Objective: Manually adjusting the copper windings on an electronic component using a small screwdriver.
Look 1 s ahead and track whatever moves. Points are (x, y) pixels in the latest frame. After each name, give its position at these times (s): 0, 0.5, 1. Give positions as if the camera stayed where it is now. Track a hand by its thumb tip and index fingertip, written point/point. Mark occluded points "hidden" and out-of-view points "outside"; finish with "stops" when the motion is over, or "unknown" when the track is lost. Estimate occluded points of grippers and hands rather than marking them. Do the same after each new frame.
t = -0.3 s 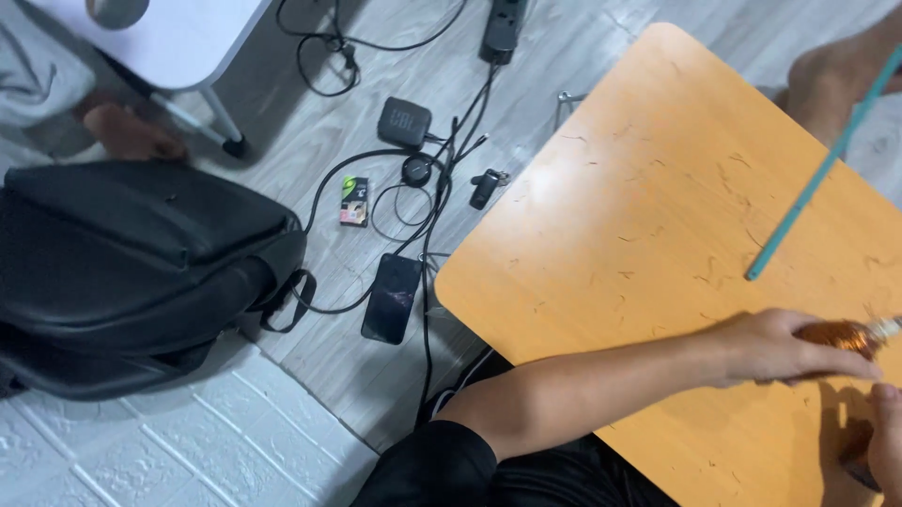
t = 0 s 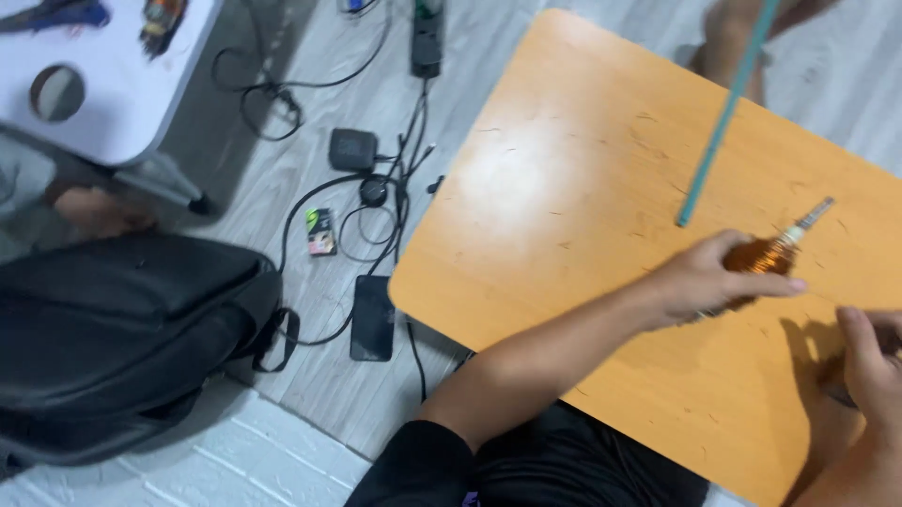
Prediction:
copper-wound motor armature: (768, 256) (753, 264) (683, 202)
left hand: (792, 289)/(767, 265) (779, 271)/(762, 262) (686, 176)/(716, 178)
right hand: (850, 315)/(848, 330) (807, 298)/(817, 303) (790, 261)/(776, 278)

